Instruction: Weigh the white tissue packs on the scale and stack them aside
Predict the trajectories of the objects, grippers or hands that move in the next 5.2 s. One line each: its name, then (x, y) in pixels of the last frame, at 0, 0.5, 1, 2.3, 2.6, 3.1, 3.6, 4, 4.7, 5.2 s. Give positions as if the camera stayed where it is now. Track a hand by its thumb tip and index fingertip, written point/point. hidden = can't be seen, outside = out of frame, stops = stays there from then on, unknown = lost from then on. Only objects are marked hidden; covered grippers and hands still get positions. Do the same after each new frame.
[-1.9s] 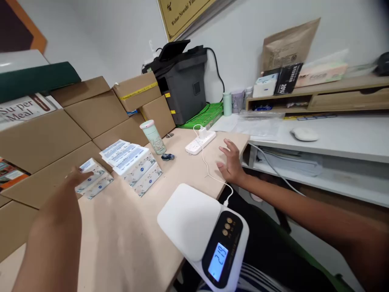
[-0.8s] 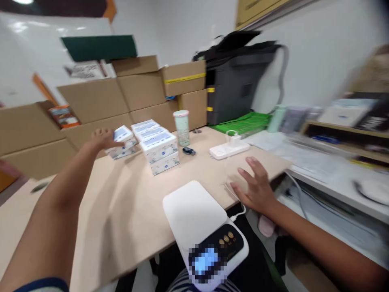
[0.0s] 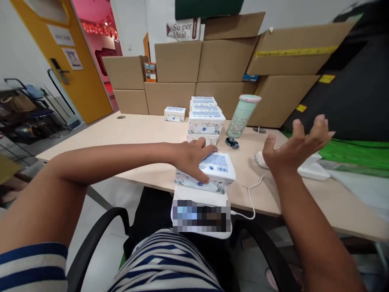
left hand: (210, 186)/(218, 150) (212, 188)/(219, 149) (206, 188)/(215, 148) (217, 190)/(223, 149) (216, 190)/(221, 149) (220, 190)/(221, 148) (157, 135)/(146, 129) (150, 134)/(139, 129) stops
right hand: (265, 140)/(290, 122) (273, 138)/(307, 120) (262, 143)/(298, 124) (259, 145)/(289, 125) (258, 145)/(286, 126) (258, 145)/(286, 126) (265, 145)/(293, 126) (272, 147)/(296, 130) stops

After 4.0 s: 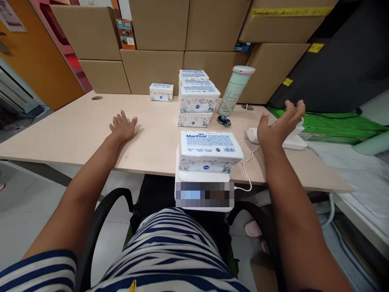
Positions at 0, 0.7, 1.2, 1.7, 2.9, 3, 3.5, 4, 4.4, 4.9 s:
white tissue pack: (209, 151) (209, 151) (209, 151) (209, 151) (209, 151) (207, 150) (191, 120) (190, 127) (192, 126) (194, 125)
left hand: (135, 117)/(120, 112) (131, 115)/(120, 113) (131, 116)/(122, 114) (132, 117)/(123, 114) (153, 131)/(149, 114) (181, 172)/(176, 128) (187, 136)/(171, 101) (182, 134)/(179, 115) (180, 130)/(179, 120) (179, 131)/(168, 109)
right hand: (259, 122)/(282, 103) (258, 122)/(280, 103) (259, 121)/(280, 103) (261, 121)/(281, 103) (270, 130)/(270, 104) (223, 167)/(220, 133) (197, 127)/(199, 110) (199, 129)/(197, 125) (206, 125)/(203, 122) (207, 126)/(205, 118)

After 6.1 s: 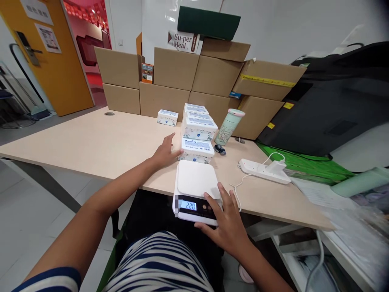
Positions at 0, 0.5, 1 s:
left hand: (183, 151)/(175, 133) (183, 151)/(176, 134) (175, 142)/(169, 130)
right hand: (196, 218)/(204, 193) (197, 210)/(208, 189) (208, 219)/(224, 197)

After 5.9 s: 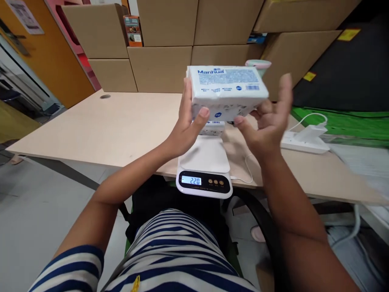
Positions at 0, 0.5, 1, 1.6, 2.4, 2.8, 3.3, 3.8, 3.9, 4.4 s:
white tissue pack: (225, 92) (211, 144) stops
right hand: (223, 122)/(249, 84) (243, 155)/(254, 119) (273, 110)/(255, 104) (242, 122)/(236, 112) (242, 119)/(246, 111) (235, 124)/(237, 115) (236, 122)/(234, 119) (251, 117)/(237, 118) (253, 117)/(237, 119) (255, 117)/(237, 119)

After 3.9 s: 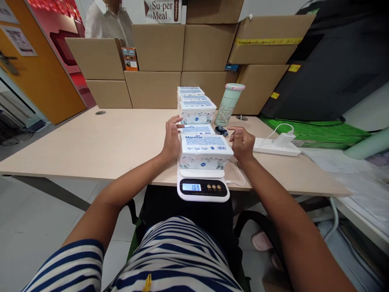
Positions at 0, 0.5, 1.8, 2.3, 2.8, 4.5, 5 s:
white tissue pack: (205, 151) (205, 151) (204, 145) (198, 124) (197, 124) (200, 124) (200, 123)
left hand: (172, 124)/(183, 121) (172, 124)/(185, 121) (187, 136)/(174, 125) unknown
right hand: (239, 128)/(226, 131) (240, 128)/(226, 131) (210, 158)/(213, 143) (204, 128)/(208, 122) (213, 126)/(207, 122) stops

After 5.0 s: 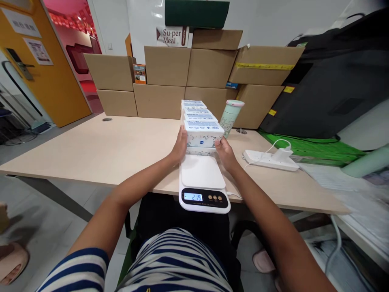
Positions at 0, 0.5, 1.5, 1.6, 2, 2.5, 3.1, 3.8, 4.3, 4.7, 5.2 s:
white tissue pack: (203, 135) (161, 124) (202, 163) (205, 167) (208, 166) (208, 166) (208, 166) (191, 160) (137, 139) (159, 126) (174, 117)
right hand: (215, 141)/(210, 133) (173, 135)/(176, 114) (216, 172)/(214, 151) (220, 177)/(218, 154) (223, 182)/(221, 158) (230, 180)/(236, 152) (231, 179)/(246, 148) (202, 175)/(200, 150) (146, 147)/(149, 130) (223, 152)/(220, 142) (234, 177)/(235, 170)

